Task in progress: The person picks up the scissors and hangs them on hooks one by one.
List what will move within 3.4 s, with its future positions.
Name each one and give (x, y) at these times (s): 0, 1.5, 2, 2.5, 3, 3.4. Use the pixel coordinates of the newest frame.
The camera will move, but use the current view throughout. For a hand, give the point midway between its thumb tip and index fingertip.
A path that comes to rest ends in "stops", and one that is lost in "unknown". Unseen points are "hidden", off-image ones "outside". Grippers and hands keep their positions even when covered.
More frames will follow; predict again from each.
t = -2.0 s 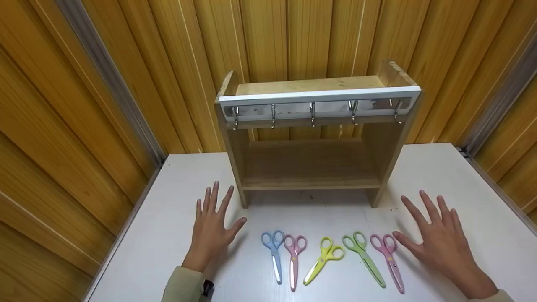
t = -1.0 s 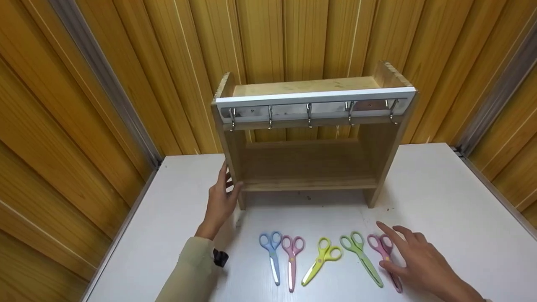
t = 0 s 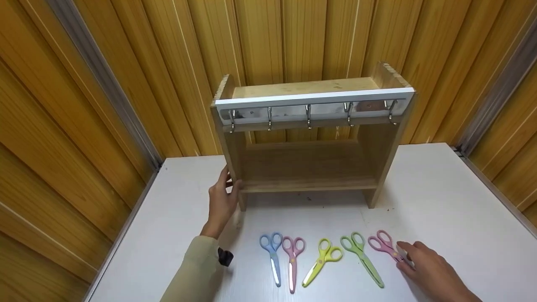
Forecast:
pink scissors with purple-tinted blade cover: (393, 251) (397, 247) (398, 234) (398, 210) (397, 182) (394, 161)
right hand: (401, 260) (410, 259) (414, 248) (413, 224) (411, 196) (407, 175)

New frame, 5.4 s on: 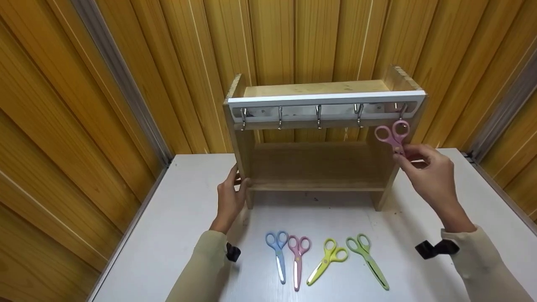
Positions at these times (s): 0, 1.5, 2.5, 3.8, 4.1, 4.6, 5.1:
right hand: (401, 157) (400, 160) (397, 191) (373, 254) (373, 261) (378, 264) (381, 263)

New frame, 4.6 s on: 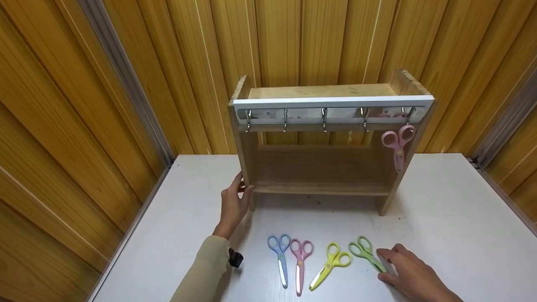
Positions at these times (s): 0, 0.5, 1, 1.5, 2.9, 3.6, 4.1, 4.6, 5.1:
green scissors: (370, 257) (370, 256) (370, 256) (371, 255) (369, 223) (364, 190) (363, 169) (365, 157) (360, 148)
right hand: (382, 270) (385, 269) (385, 269) (388, 268) (386, 236) (378, 206) (374, 186) (374, 173) (368, 164)

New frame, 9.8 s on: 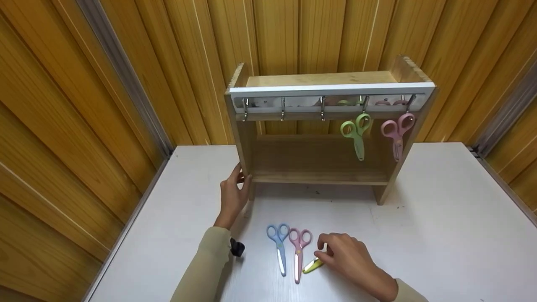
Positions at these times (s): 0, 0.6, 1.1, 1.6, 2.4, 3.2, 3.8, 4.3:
yellow scissors: (326, 256) (327, 257) (332, 258) (339, 251) (343, 247) (344, 244) (344, 222) (340, 196)
right hand: (322, 256) (322, 264) (330, 267) (344, 261) (360, 260) (363, 258) (362, 235) (357, 211)

